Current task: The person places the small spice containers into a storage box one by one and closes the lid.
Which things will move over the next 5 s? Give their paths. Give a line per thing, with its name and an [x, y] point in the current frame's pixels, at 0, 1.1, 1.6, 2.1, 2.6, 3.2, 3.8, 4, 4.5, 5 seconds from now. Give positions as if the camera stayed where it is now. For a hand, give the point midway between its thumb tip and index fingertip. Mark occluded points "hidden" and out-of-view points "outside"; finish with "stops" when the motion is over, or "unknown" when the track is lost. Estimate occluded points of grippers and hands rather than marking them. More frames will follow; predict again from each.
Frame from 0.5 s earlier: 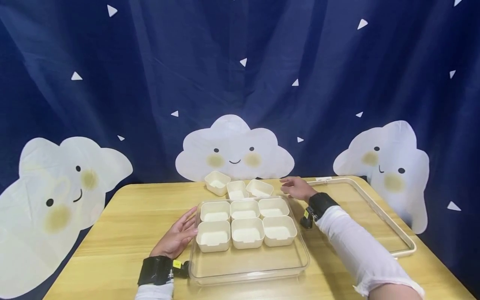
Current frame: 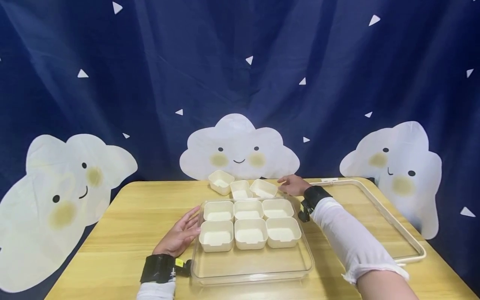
small cream spice container: [264, 189] [266, 189] [267, 189] [268, 186] [270, 183] [274, 180] [275, 181] [276, 182] [278, 188] [279, 198]
right hand: [277, 185] [277, 189] [277, 187] [279, 183] [281, 179] [286, 175] [287, 176] [287, 177] [290, 181] [292, 190]

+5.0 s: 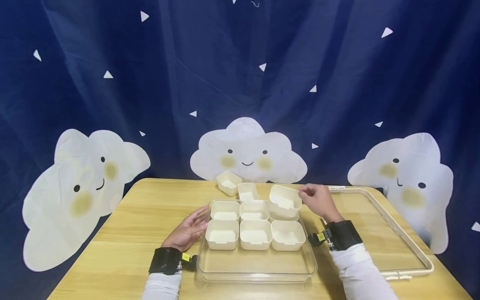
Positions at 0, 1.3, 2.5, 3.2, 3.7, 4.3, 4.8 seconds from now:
small cream spice container: [285, 201] [292, 230] [298, 249] [295, 256] stops
right hand: [299, 194] [305, 222] [311, 241] stops

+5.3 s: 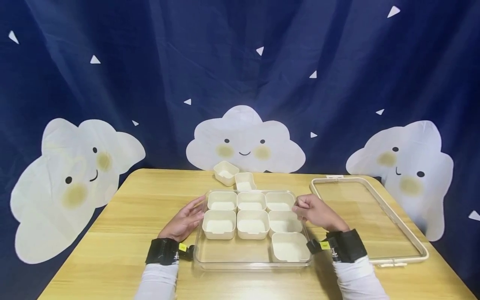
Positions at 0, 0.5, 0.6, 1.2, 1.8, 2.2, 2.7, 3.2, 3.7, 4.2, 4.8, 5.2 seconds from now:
small cream spice container: [245, 181] [245, 181] [245, 181] [245, 181] [245, 181] [245, 181] [245, 182] [247, 182] [247, 182] [248, 181] [251, 178] [256, 179]
left hand: [203, 206] [203, 207] [203, 206] [203, 207] [203, 206] [203, 207] [203, 207] [204, 207] [204, 208] [203, 216] stops
right hand: [300, 210] [297, 207] [291, 201] [266, 181] [250, 172] [245, 173] [246, 175] [252, 174] [254, 177] [256, 176] [260, 173] [266, 172]

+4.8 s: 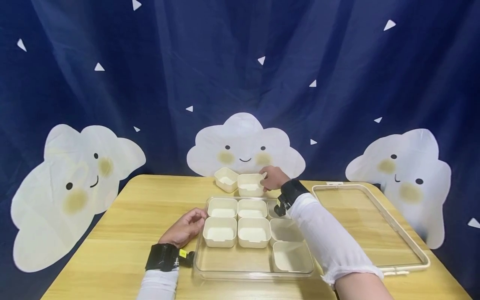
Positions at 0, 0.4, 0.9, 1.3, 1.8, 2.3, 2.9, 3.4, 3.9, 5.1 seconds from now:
small cream spice container: [251, 184] [257, 184] [261, 184] [263, 192] [263, 198] [262, 204] [261, 215] [261, 224] [258, 231] [257, 248]
right hand: [260, 179] [267, 178] [271, 179] [274, 187] [275, 192] [275, 198] [276, 210] [275, 218] [271, 223] [268, 237]

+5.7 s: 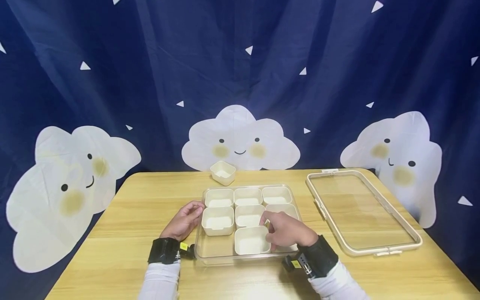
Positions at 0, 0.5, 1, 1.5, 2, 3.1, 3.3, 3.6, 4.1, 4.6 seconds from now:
left hand: [202, 209] [202, 209] [201, 209] [201, 210] [203, 209] [197, 192] [197, 188] [203, 179] [209, 174] [208, 182]
right hand: [263, 233] [265, 233] [269, 230] [299, 203] [294, 203] [292, 206] stops

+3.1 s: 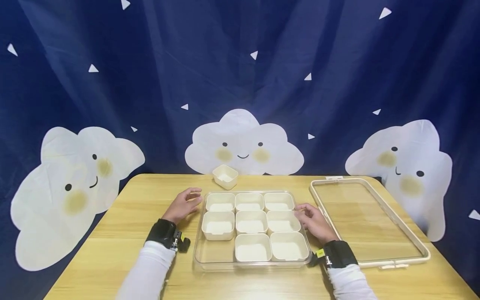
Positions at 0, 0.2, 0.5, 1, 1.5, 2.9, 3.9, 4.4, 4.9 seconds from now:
small cream spice container: [225, 176] [225, 176] [225, 176] [225, 176] [220, 180] [215, 177] stops
left hand: [199, 195] [199, 191] [205, 182] [211, 178] [210, 185] [205, 183] stops

